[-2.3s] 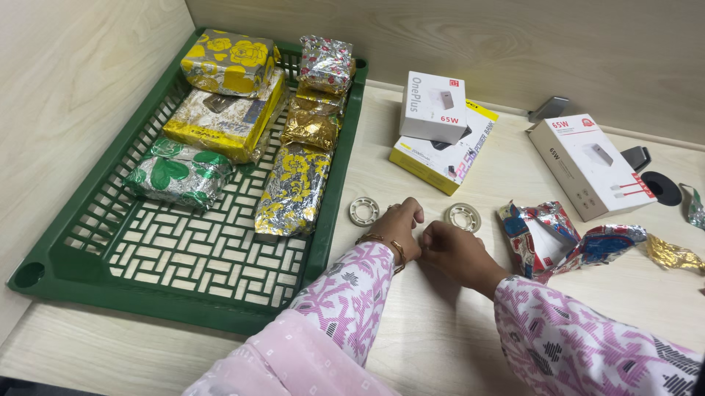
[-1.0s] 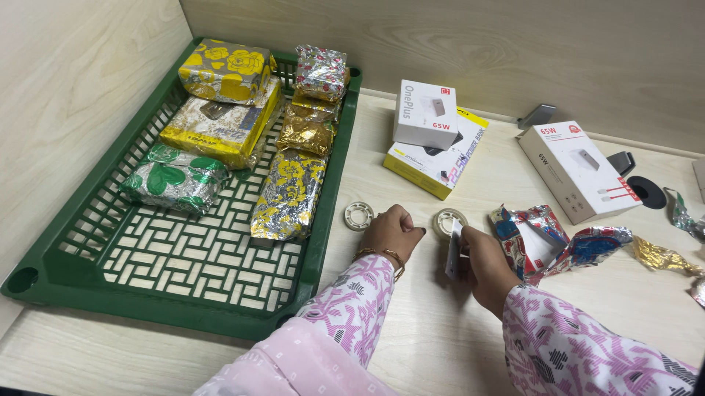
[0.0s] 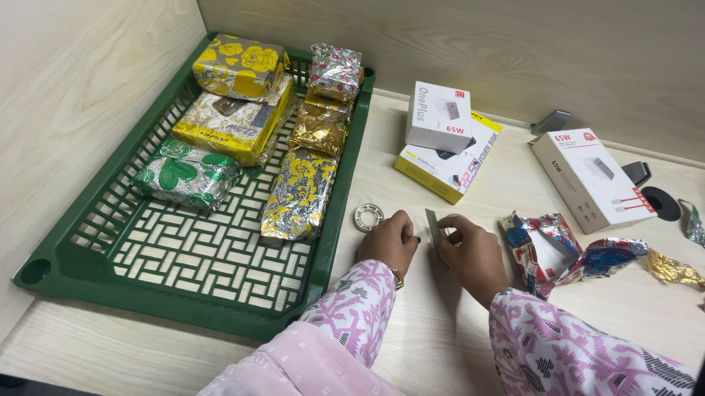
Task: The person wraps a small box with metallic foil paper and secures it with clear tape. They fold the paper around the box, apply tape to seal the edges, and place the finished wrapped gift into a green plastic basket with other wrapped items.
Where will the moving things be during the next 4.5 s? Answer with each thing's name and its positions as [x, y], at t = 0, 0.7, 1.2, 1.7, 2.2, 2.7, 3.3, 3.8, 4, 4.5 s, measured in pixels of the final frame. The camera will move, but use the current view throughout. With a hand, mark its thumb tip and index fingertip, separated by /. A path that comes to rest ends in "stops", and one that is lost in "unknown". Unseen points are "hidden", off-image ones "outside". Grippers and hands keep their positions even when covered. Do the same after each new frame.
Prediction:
small box in red and blue foil: [548, 252] [548, 252] [548, 252] [548, 252] [548, 252] [548, 252] [548, 252] [558, 251] [551, 246] [563, 250]
metal cutter blade: [434, 233] [426, 231] [428, 233] [430, 235] [451, 244] [450, 255] stops
left hand: [415, 240]/[406, 237] [419, 242]/[411, 237] [420, 239]/[416, 239] [412, 218]/[402, 219] [418, 210]/[402, 193] [483, 212]/[477, 212] [527, 220]/[525, 228] [536, 233]/[515, 204] [534, 238]/[502, 201] [520, 240]/[529, 207]
right hand: [439, 241]/[439, 226] [433, 236]/[435, 232] [435, 239]/[435, 230] [436, 235]/[436, 228] [461, 237]/[448, 233] [499, 223]/[475, 224] [555, 219]/[543, 221] [624, 243]/[657, 236] [580, 261]/[630, 255] [585, 262]/[638, 242]

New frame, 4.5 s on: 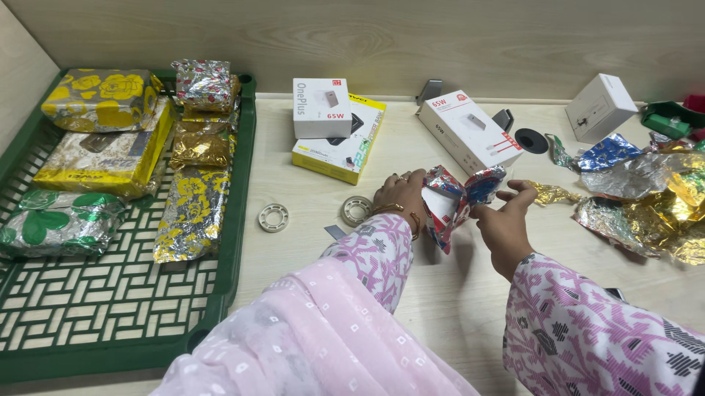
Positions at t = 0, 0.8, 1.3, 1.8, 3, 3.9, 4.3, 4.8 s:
small box in red and blue foil: [447, 205] [444, 225] [439, 224] [444, 231] [449, 237] [444, 237] stops
left hand: [418, 205]/[420, 173] [424, 235]/[439, 205] [414, 200]/[431, 165] [431, 203]/[433, 205] [443, 211]/[462, 168] [436, 202]/[434, 200] [432, 221]/[430, 203] [421, 207]/[425, 192]
right hand: [473, 211]/[509, 183] [460, 219]/[490, 177] [456, 215]/[484, 175] [465, 217]/[490, 181] [455, 219]/[475, 186] [470, 199]/[469, 204] [457, 186]/[456, 192] [439, 200]/[442, 214]

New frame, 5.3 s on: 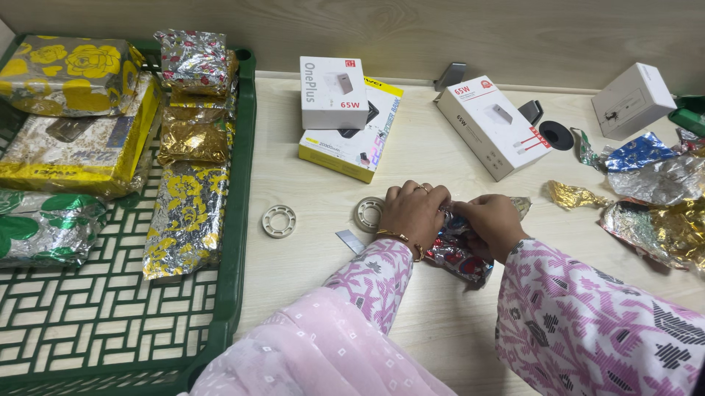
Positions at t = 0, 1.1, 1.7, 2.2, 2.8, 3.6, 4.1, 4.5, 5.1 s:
clear tape roll: [370, 213] [370, 213] [370, 213] [370, 213] [373, 215] [376, 218] [376, 214] [377, 211] [409, 203]
left hand: [442, 215]/[444, 204] [434, 227]/[439, 211] [418, 215]/[428, 204] [338, 215]/[351, 199] [341, 233]/[341, 211] [356, 220]/[354, 222] [344, 228]/[341, 230] [340, 217]/[338, 218] [360, 214]/[353, 199]
right hand: [454, 207]/[462, 221] [446, 236]/[450, 211] [483, 224]/[485, 215] [406, 249]/[410, 241] [377, 241]/[378, 216] [379, 237]/[383, 229] [368, 224]/[377, 223] [370, 224]/[384, 223] [397, 217]/[410, 214]

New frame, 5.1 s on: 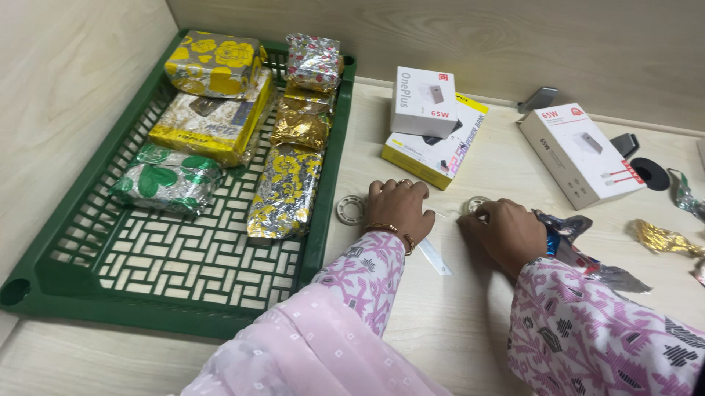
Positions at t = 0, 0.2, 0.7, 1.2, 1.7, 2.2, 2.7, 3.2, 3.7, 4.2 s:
metal cutter blade: [434, 257] [434, 257] [425, 248] [423, 248] [423, 250] [425, 248] [457, 229] [452, 229] [441, 223] [441, 222]
left hand: [429, 213]/[423, 198] [436, 216]/[428, 203] [424, 209]/[433, 194] [424, 204]/[428, 180] [419, 211]/[431, 184] [417, 215]/[427, 188] [410, 209]/[424, 188] [410, 209]/[419, 193] [418, 219]/[425, 196] [426, 205]/[417, 176]
right hand: [464, 221]/[477, 221] [455, 227]/[470, 220] [424, 259]/[432, 258] [421, 258]/[434, 263] [422, 259]/[436, 263] [431, 259]/[440, 265] [459, 234]/[457, 234] [447, 232]/[457, 231] [439, 221]/[451, 231] [445, 228]/[450, 230]

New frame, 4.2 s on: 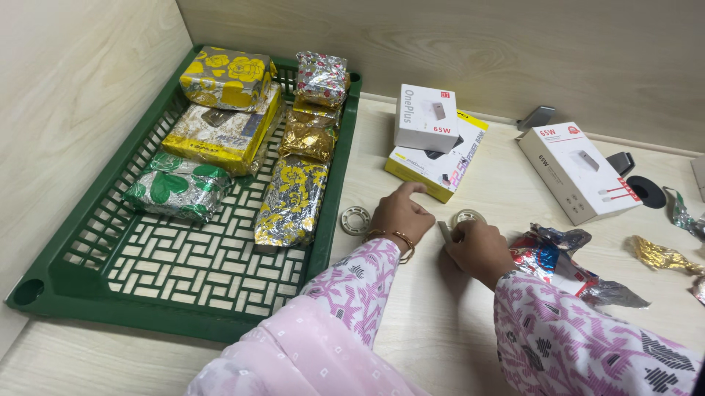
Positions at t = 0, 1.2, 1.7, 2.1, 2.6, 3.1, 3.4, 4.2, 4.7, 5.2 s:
small box in red and blue foil: [548, 263] [548, 263] [571, 276] [571, 276] [559, 268] [557, 269] [555, 270] [548, 270] [555, 273] [554, 271]
metal cutter blade: [446, 235] [436, 257] stops
left hand: [432, 218]/[424, 190] [542, 227]/[539, 233] [522, 237]/[534, 195] [521, 266]/[541, 251] [526, 292]/[532, 265] [528, 291]/[529, 269] [527, 293]/[531, 270] [528, 297]/[531, 270] [516, 287]/[524, 266] [520, 272]/[525, 263]
right hand: [450, 242]/[455, 244] [550, 245]/[543, 243] [590, 251]/[582, 257] [602, 252]/[592, 259] [561, 265]/[555, 271] [550, 266]/[542, 274] [551, 266]/[542, 278] [542, 266]/[546, 285] [541, 283]/[539, 286] [546, 281]/[533, 285]

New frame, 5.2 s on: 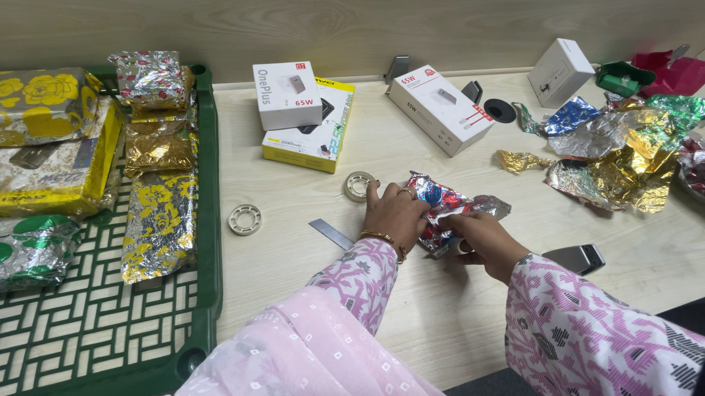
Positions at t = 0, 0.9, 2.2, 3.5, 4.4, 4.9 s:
small box in red and blue foil: [437, 215] [435, 217] [406, 195] [439, 236] [444, 252] [438, 249]
left hand: [424, 221]/[426, 212] [405, 193]/[392, 175] [381, 171]/[358, 157] [410, 211]/[411, 202] [428, 231]/[429, 222] [415, 226]/[423, 219]
right hand: [445, 222]/[437, 229] [435, 238]/[438, 223] [436, 176]/[431, 175] [454, 205]/[448, 205] [446, 218]/[445, 216] [433, 227]/[433, 211]

